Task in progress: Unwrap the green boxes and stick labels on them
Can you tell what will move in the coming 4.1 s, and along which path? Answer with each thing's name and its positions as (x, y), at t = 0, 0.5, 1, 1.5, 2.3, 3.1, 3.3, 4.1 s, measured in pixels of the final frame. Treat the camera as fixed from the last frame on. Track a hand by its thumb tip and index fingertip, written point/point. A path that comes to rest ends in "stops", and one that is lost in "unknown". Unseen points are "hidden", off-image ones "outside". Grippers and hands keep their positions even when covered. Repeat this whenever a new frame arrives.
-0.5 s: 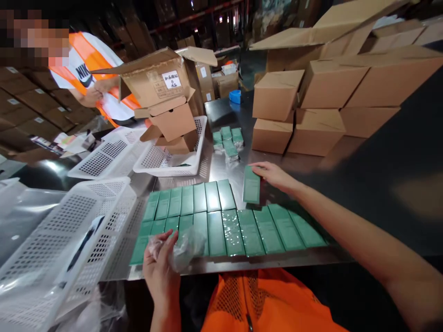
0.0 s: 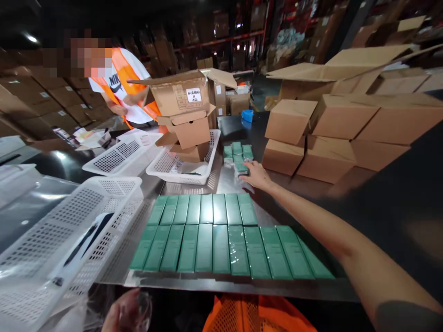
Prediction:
green box: (241, 168) (239, 164) (261, 233) (269, 238) (247, 231) (270, 245) (271, 244) (283, 246)
clear plastic wrappers: (181, 275) (173, 296) (237, 292) (230, 291) (224, 285) (227, 288) (228, 289) (231, 288)
right hand: (241, 178)/(241, 168) (252, 149)/(250, 154) (273, 205)/(270, 202) (291, 236)/(281, 242) (329, 236)/(311, 239) (279, 255)/(284, 242) (286, 247)/(280, 256) (293, 249)/(284, 239)

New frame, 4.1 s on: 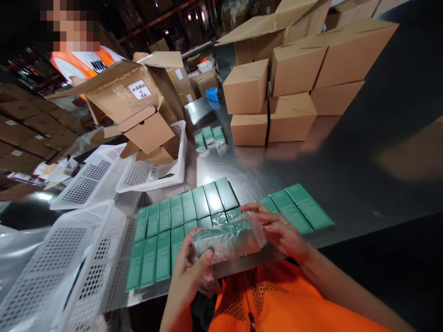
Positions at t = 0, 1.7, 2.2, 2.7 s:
green box: (224, 240) (215, 199) (193, 213) (193, 213)
green box: (218, 134) (218, 134) (211, 145) (199, 164)
clear plastic wrappers: (208, 283) (140, 310) (156, 298) (171, 287)
left hand: (212, 246)/(204, 231) (144, 274)/(136, 293) unknown
right hand: (259, 226)/(250, 218) (229, 173)/(235, 172) unknown

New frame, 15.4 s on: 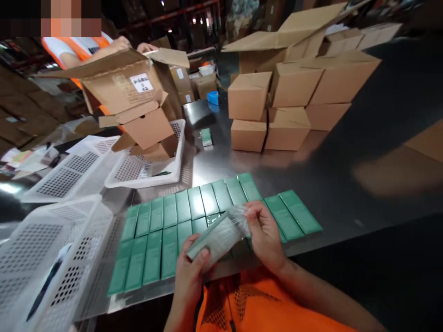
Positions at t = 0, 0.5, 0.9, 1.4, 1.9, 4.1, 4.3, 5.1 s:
green box: (216, 238) (220, 227) (228, 218) (232, 216) (230, 221) (264, 182) stops
green box: (206, 136) (206, 136) (206, 136) (206, 136) (206, 136) (206, 136) (207, 135) (226, 223)
clear plastic wrapper: (224, 233) (236, 223) (234, 220) (238, 218) (232, 224) hidden hidden hidden
left hand: (210, 244)/(203, 237) (202, 231)/(199, 224) (215, 227)/(201, 217) (210, 215)/(203, 216) (208, 217)/(203, 217) unknown
right hand: (250, 210)/(244, 217) (267, 186)/(267, 207) (251, 206)/(254, 199) (269, 206)/(265, 218) (260, 220)/(246, 215) (214, 152)/(215, 146) (197, 141)/(200, 135) (242, 226)/(230, 200)

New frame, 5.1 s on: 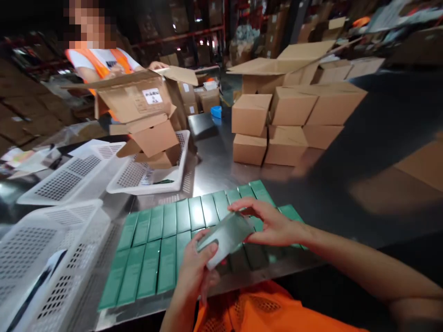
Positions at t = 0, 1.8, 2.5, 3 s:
green box: (226, 236) hidden (215, 256) (209, 244)
right hand: (244, 240)/(233, 213) (267, 229)/(259, 231) (263, 220)/(261, 233) (283, 212)/(274, 217)

